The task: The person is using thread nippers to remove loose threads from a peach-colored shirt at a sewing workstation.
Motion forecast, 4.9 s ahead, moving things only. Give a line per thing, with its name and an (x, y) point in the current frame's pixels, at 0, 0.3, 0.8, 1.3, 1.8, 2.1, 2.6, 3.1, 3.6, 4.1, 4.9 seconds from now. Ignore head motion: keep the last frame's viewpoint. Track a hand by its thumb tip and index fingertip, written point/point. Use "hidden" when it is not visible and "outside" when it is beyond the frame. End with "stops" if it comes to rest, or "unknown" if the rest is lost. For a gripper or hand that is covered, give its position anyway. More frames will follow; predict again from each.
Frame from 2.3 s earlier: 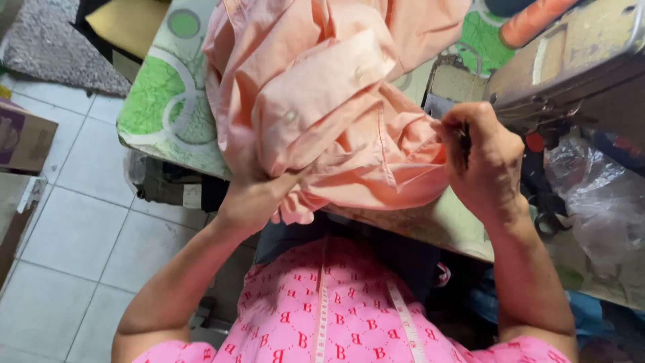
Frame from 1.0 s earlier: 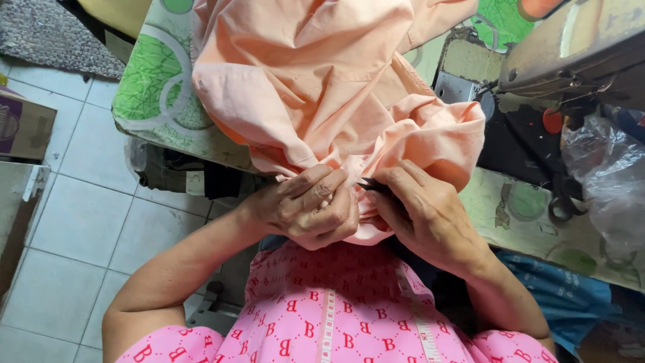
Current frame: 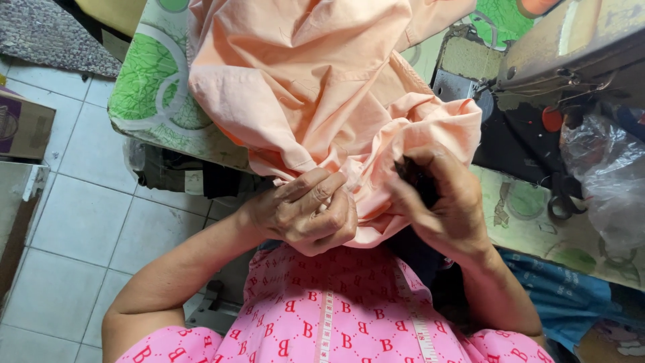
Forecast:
peach-colored shirt: (322, 109) (324, 108) (323, 102) (323, 105) (322, 94) (326, 89) (329, 83) (338, 82) stops
black thread nippers: (415, 178) (390, 193) (375, 177) (393, 180) (414, 184) (434, 93) (396, 110) (403, 162) (401, 169) (415, 168) (461, 155)
left hand: (345, 213)/(347, 204) (347, 216)/(351, 207) (349, 215)/(350, 205) (347, 220)/(342, 218) (326, 162)/(332, 134) (336, 154)/(335, 130) (379, 129)/(369, 126) (394, 125)/(381, 124) (397, 137)/(381, 124) (390, 135)/(374, 127) (383, 132)/(362, 114)
right hand: (393, 178)/(393, 169) (354, 186)/(351, 182) (373, 174)/(379, 155) (383, 169)/(380, 160) (404, 180)/(398, 163) (399, 95)/(412, 59) (379, 112)/(377, 101) (383, 159)/(389, 151) (382, 159)/(385, 154) (390, 161)/(392, 157) (431, 138)/(431, 138)

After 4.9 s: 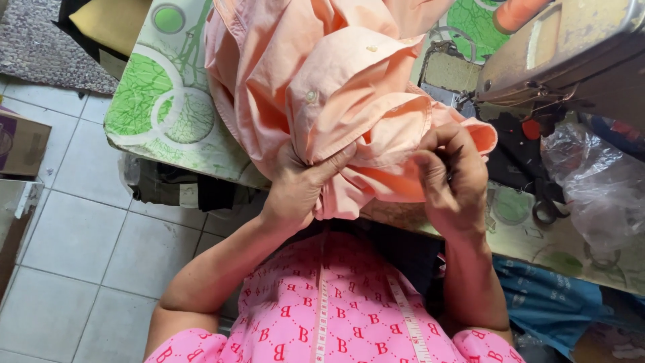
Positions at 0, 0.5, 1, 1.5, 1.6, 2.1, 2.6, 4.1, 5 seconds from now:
peach-colored shirt: (328, 101) (332, 105) (331, 104) (317, 94) (318, 101) (325, 102) (321, 123) (317, 137) (317, 129)
black thread nippers: (445, 164) (403, 185) (417, 193) (482, 151) (472, 158) (403, 201) (393, 242) (402, 202) (366, 201)
left hand: (371, 144)/(352, 127) (380, 154)/(359, 144) (382, 183)/(365, 150) (320, 161)/(314, 154) (350, 191)/(343, 145) (346, 192)/(348, 173) (335, 207)/(335, 205) (338, 236)/(341, 226) (345, 248)/(342, 231)
right hand: (417, 149)/(416, 149) (368, 168)/(379, 155) (378, 177)/(382, 182) (445, 133)/(454, 129) (425, 137)/(429, 123) (379, 201)/(377, 175) (385, 240)/(370, 213) (360, 199)/(370, 186) (360, 198)/(361, 190)

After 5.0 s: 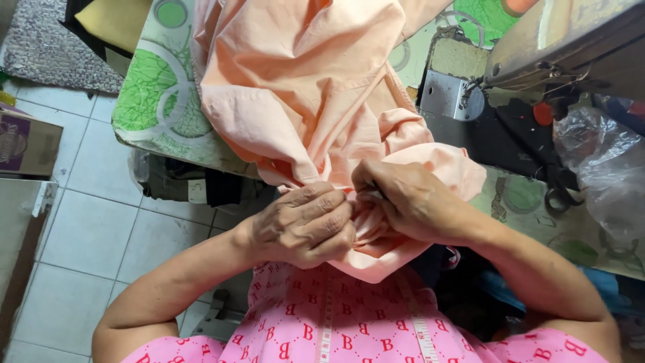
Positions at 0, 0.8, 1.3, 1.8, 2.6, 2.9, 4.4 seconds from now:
peach-colored shirt: (322, 121) (322, 106) (321, 99) (325, 72) (326, 73) (326, 75) (328, 81)
black thread nippers: (373, 194) (378, 91) (405, 93) (445, 69) (392, 134) (395, 138) (401, 143)
left hand: (352, 240)/(349, 224) (334, 170)/(339, 149) (332, 171)/(341, 151) (331, 110)/(342, 104) (371, 129)/(341, 108) (375, 135)/(338, 106) (382, 153)/(354, 132)
right hand: (367, 190)/(368, 183) (358, 97)/(360, 22) (376, 90)/(384, 93) (399, 64)/(407, 63) (371, 135)/(374, 119) (375, 135)/(380, 123) (384, 133)/(376, 138)

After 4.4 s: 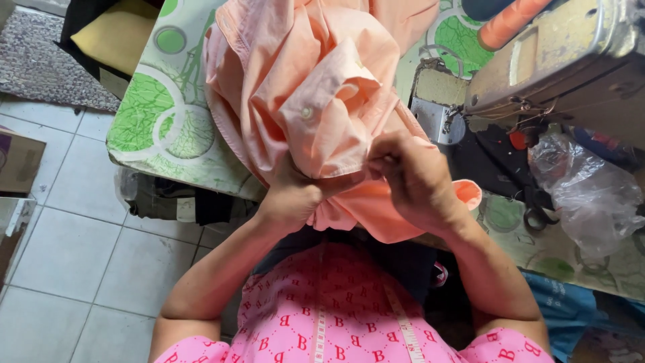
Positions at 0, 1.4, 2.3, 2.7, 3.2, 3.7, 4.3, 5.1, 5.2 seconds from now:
peach-colored shirt: (322, 106) (311, 107) (315, 119) (316, 119) (314, 121) (313, 121) (312, 121) (304, 113) (307, 112)
black thread nippers: (391, 164) (423, 209) (376, 184) (372, 187) (370, 188) (392, 190) (391, 180) (394, 144) (394, 138)
left hand: (373, 173)/(346, 153) (341, 181)/(345, 177) (348, 205)/(349, 199) (346, 205)/(349, 199) (341, 209)/(350, 196) (334, 214)/(353, 195) (337, 219)/(352, 200) (312, 167)/(323, 158) (306, 165)/(311, 146)
right hand: (375, 155)/(367, 160) (395, 221)/(385, 194) (367, 190)/(368, 181) (365, 189)/(367, 182) (360, 191)/(360, 183) (367, 185)/(370, 175) (373, 164)/(375, 164) (384, 247)/(366, 226) (356, 257)/(348, 242)

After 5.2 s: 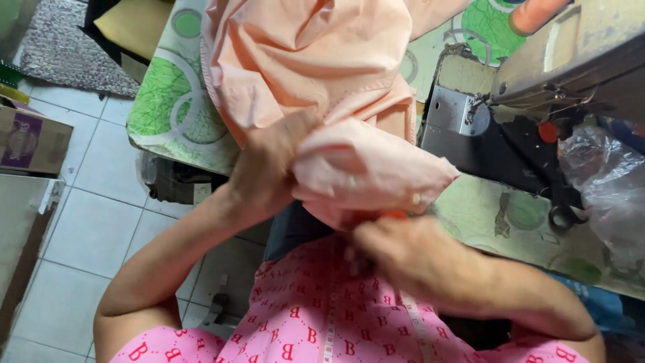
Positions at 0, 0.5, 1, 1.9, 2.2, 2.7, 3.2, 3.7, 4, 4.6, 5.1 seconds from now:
peach-colored shirt: (322, 101) (321, 82) (316, 63) (290, 41) (275, 37) (287, 51) (313, 62) (338, 118) (346, 140) (363, 154) (361, 156)
black thread nippers: (413, 130) (417, 99) outside (472, 11) (462, 19) outside (388, 101) (479, 141) (484, 159) (499, 172) (496, 167)
left hand: (320, 155)/(326, 136) (299, 94)/(315, 82) (209, 92)/(215, 70) (160, 36)/(178, 25) (136, 61)/(165, 49) (149, 78)/(167, 63) (190, 145)/(197, 141) (228, 203)/(217, 201) (252, 223)/(244, 222) (302, 199)/(292, 191) (327, 196)/(308, 166)
right hand: (367, 251)/(360, 235) (376, 86)/(389, 107) outside (382, 107)/(381, 75) (459, 9)/(450, 6) outside (351, 105)/(372, 90) (447, 145)/(452, 144) (454, 152)/(458, 149) (473, 154)/(472, 151) (466, 146)/(462, 149)

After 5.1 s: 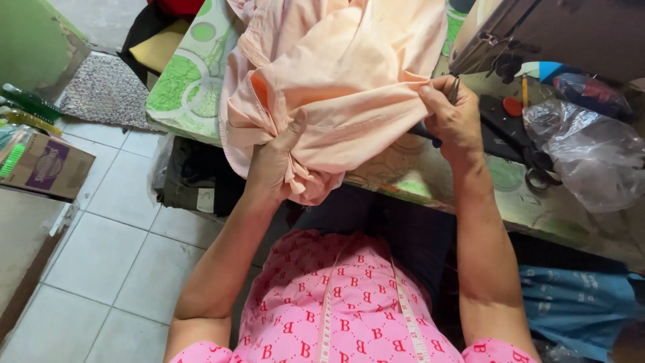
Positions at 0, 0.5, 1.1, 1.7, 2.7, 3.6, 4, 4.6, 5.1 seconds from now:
peach-colored shirt: (333, 91) (328, 92) (324, 87) (320, 86) (320, 98) (321, 101) (322, 97) (322, 94) (324, 67)
black thread nippers: (450, 99) (438, 99) (430, 95) (444, 99) (366, 151) stops
left hand: (301, 110)/(290, 107) (300, 103)/(286, 101) (337, 116)/(327, 133) (335, 128)/(319, 148) (338, 135)/(340, 171) (342, 141)/(344, 173) (344, 138)/(343, 171) (344, 139)/(346, 171) (341, 148)/(337, 164)
right hand: (422, 82)/(420, 88) (411, 90)/(415, 95) (404, 80)/(409, 86) (427, 99)/(430, 92) (351, 145)/(349, 141) (352, 145)/(351, 140) (354, 148)/(354, 143) (352, 151)/(351, 144) (357, 149)/(358, 140)

